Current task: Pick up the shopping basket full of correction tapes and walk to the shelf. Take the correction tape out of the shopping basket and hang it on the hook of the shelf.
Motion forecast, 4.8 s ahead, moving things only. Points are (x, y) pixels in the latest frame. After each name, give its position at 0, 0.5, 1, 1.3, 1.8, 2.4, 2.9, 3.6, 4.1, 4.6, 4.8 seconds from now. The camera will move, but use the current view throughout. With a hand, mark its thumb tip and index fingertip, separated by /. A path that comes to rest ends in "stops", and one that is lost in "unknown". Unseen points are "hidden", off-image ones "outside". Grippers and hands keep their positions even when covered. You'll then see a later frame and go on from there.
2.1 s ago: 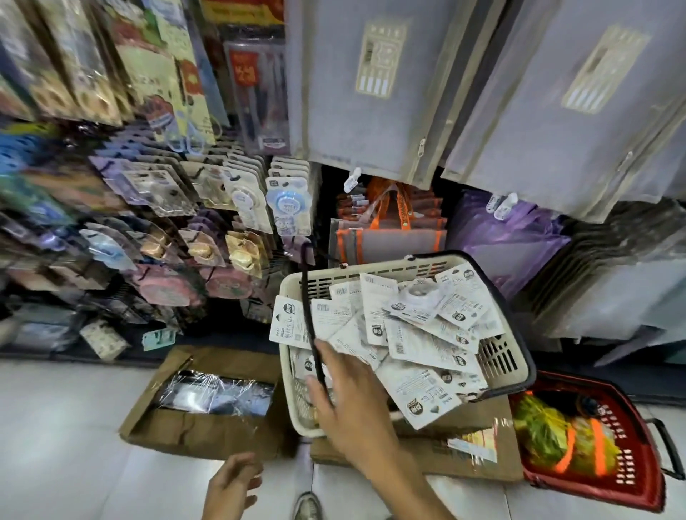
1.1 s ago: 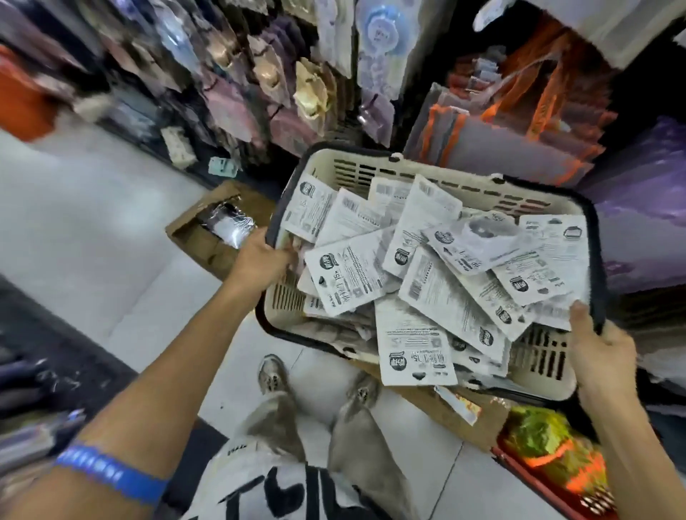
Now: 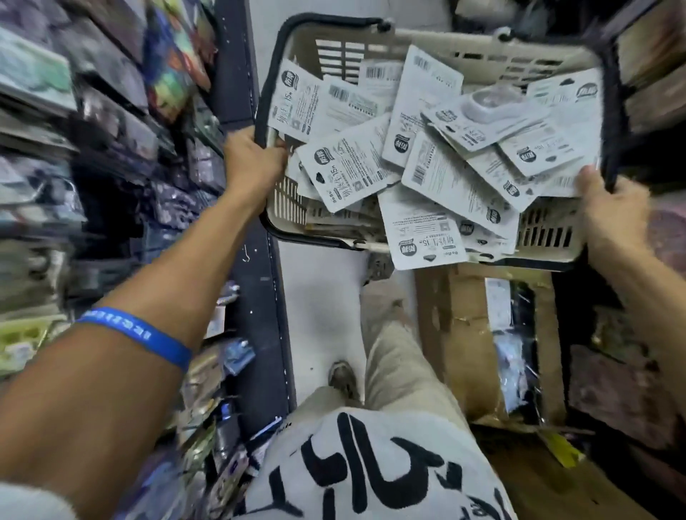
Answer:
beige shopping basket with black handles: (437, 145) outside outside outside outside outside outside outside outside outside outside
left hand: (284, 146)/(290, 135) outside outside outside outside outside outside outside outside outside outside
right hand: (583, 155)/(567, 184) outside outside outside outside unknown

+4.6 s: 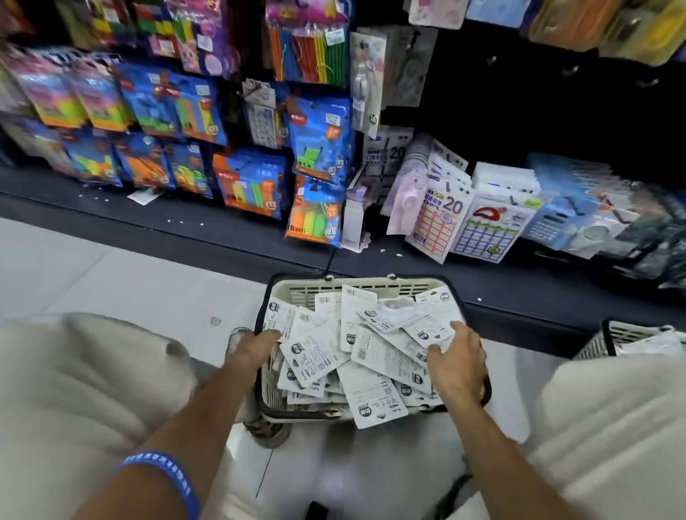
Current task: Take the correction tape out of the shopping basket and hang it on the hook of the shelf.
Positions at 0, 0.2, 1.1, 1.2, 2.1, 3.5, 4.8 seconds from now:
beige shopping basket with black handles: (370, 348) (371, 330) (362, 161) stops
white correction tape pack: hidden (400, 314) (404, 295) (407, 287) (432, 235) (415, 116) (408, 75)
white correction tape pack: hidden hidden hidden hidden (389, 245) (377, 125) (336, 100)
white correction tape pack: hidden hidden hidden hidden (382, 193) (386, 76) (294, 42)
left hand: (275, 338)/(270, 341) (272, 324)/(271, 324) (352, 294)/(353, 279) (357, 303)/(359, 287) (381, 249)/(375, 221) (388, 148)/(388, 118) (340, 82)/(312, 70)
right hand: (430, 347)/(447, 324) (400, 359)/(409, 321) (409, 324)/(413, 297) (410, 304)/(416, 289) (437, 231)/(429, 231) (412, 79)/(424, 36) (411, 95)/(432, 79)

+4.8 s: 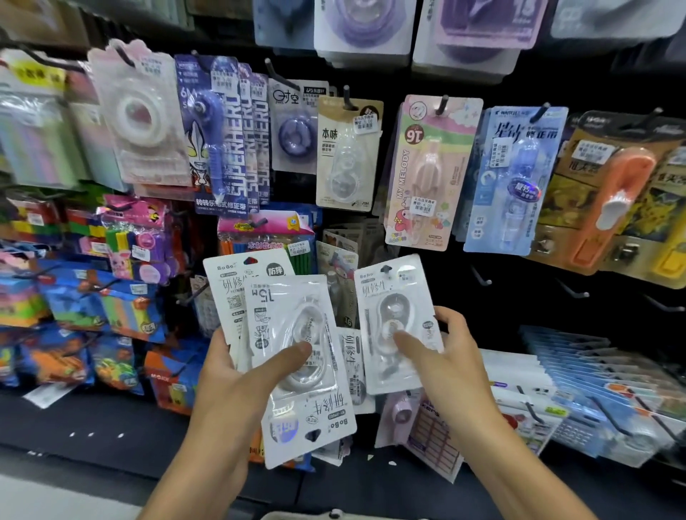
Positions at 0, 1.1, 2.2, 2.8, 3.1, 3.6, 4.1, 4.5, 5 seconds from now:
white correction tape pack: (397, 322) (391, 403) (385, 328) (394, 280) (394, 280) (394, 280) hidden hidden hidden
white correction tape pack: (300, 365) (321, 374) (274, 335) (338, 391) (370, 354) (382, 369) (401, 323) (405, 284) (405, 284)
white correction tape pack: (241, 295) (270, 302) (194, 279) (280, 296) (324, 305) (290, 314) (267, 317) (280, 321) (380, 303)
left hand: (304, 357)/(268, 312) (324, 362)/(305, 327) (260, 325)/(238, 289) (336, 368)/(333, 346) (346, 373)/(335, 345) (306, 356)/(294, 325) (249, 315)/(254, 302) (265, 320)/(274, 307) (366, 381)/(368, 309)
right hand: (399, 329)/(420, 304) (365, 379)/(377, 327) (411, 307)/(416, 341) (355, 344)/(352, 341) (387, 337)/(386, 333) (390, 404)/(376, 370) (409, 352)/(398, 342) (391, 363)/(412, 341) (341, 336)/(345, 311)

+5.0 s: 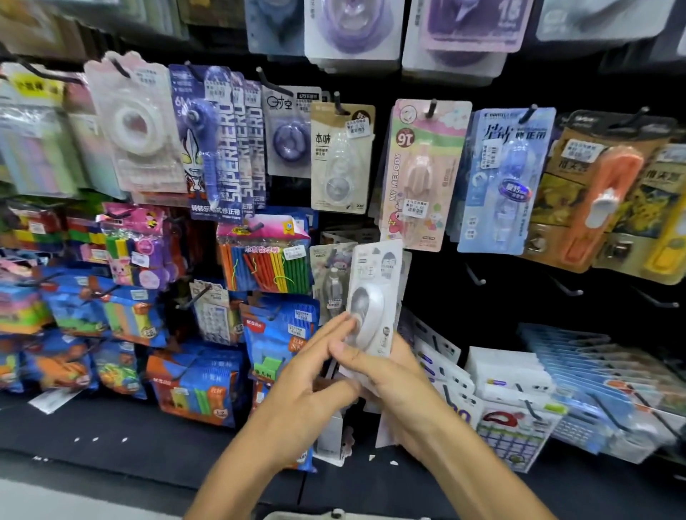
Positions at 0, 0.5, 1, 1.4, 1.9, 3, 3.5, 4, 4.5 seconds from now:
white correction tape pack: (372, 306) (389, 340) (370, 294) (376, 294) stops
white correction tape pack: hidden hidden hidden hidden hidden hidden outside outside (410, 491)
left hand: (360, 382)/(362, 311) (320, 366)/(339, 318) (318, 374)/(300, 308) outside outside outside outside outside (359, 503)/(325, 425)
right hand: (336, 338)/(340, 313) (394, 351)/(390, 348) (389, 326)/(403, 323) outside outside outside outside outside (414, 483)/(398, 456)

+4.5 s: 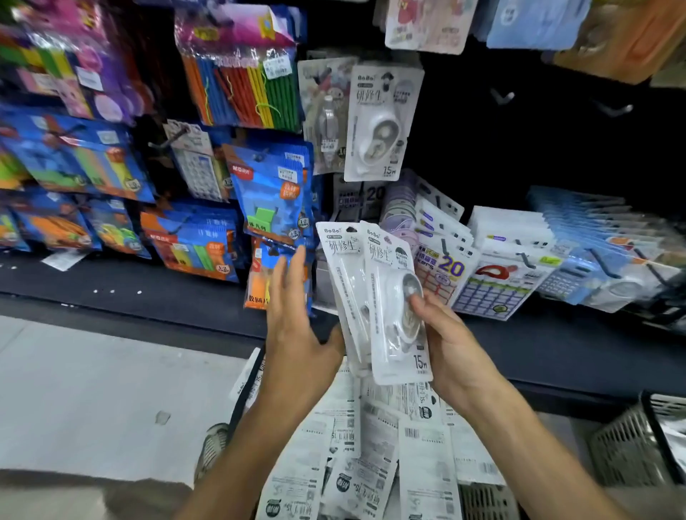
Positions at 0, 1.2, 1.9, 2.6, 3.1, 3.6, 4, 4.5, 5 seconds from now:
white correction tape pack: (399, 306) (385, 133) (379, 51) hidden hidden hidden hidden hidden hidden
white correction tape pack: (352, 295) outside (378, 92) outside outside hidden hidden hidden hidden
white correction tape pack: hidden (224, 145) (271, 146) (325, 168) (388, 163) (392, 139) (382, 129) stops
bunch of white correction tape packs: (295, 472) (295, 472) (295, 472) (295, 472) (295, 472) (295, 472) (295, 472) (295, 468) (308, 416)
left hand: (350, 319)/(317, 255) (286, 150)/(258, 119) (271, 125)/(262, 105) (324, 147)/(319, 133) (300, 146)/(269, 101) (304, 168)/(280, 117) (307, 335)/(308, 309) (290, 465)/(280, 408) (300, 392)/(302, 388)
right hand: (404, 303)/(390, 286) (407, 124)/(423, 130) (393, 152)/(401, 152) (321, 179)/(337, 140) (392, 161)/(406, 132) (389, 135)/(419, 154) (401, 314)/(400, 300) (361, 432)/(363, 412) (352, 402)/(347, 397)

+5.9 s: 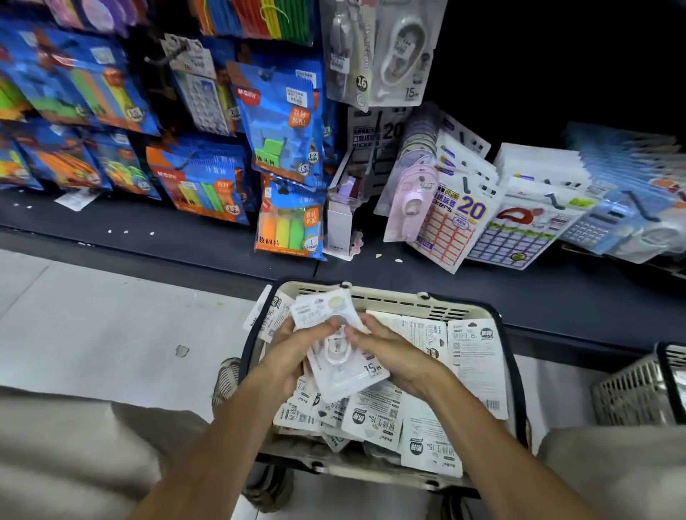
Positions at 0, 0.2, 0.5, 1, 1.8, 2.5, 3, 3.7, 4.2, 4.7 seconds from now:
bunch of white correction tape packs: (338, 345) (326, 340) (309, 344) (315, 335) (335, 334) (320, 358) (323, 363) (331, 355) (305, 324) (323, 259)
white correction tape pack: hidden hidden hidden hidden hidden (389, 376) (396, 385) (327, 347) (305, 322) (327, 263)
white correction tape pack: hidden hidden hidden hidden hidden hidden hidden hidden (350, 353) (413, 268)
left hand: (338, 323)/(330, 314) (329, 327)/(319, 320) (319, 330)/(307, 319) (329, 323)/(322, 309) (346, 325)/(324, 315) (333, 343)/(305, 329) (338, 353)/(306, 332) (350, 349)/(334, 338) (315, 317)/(297, 301) (345, 261)/(316, 234)
right hand: (346, 329)/(342, 319) (382, 375)/(353, 349) (401, 387)/(355, 356) (349, 320)/(353, 326) (426, 379)/(407, 346) (384, 407)/(393, 399) (381, 382)/(405, 351) (340, 335)/(327, 331) (363, 356)/(343, 338) (431, 248)/(414, 247)

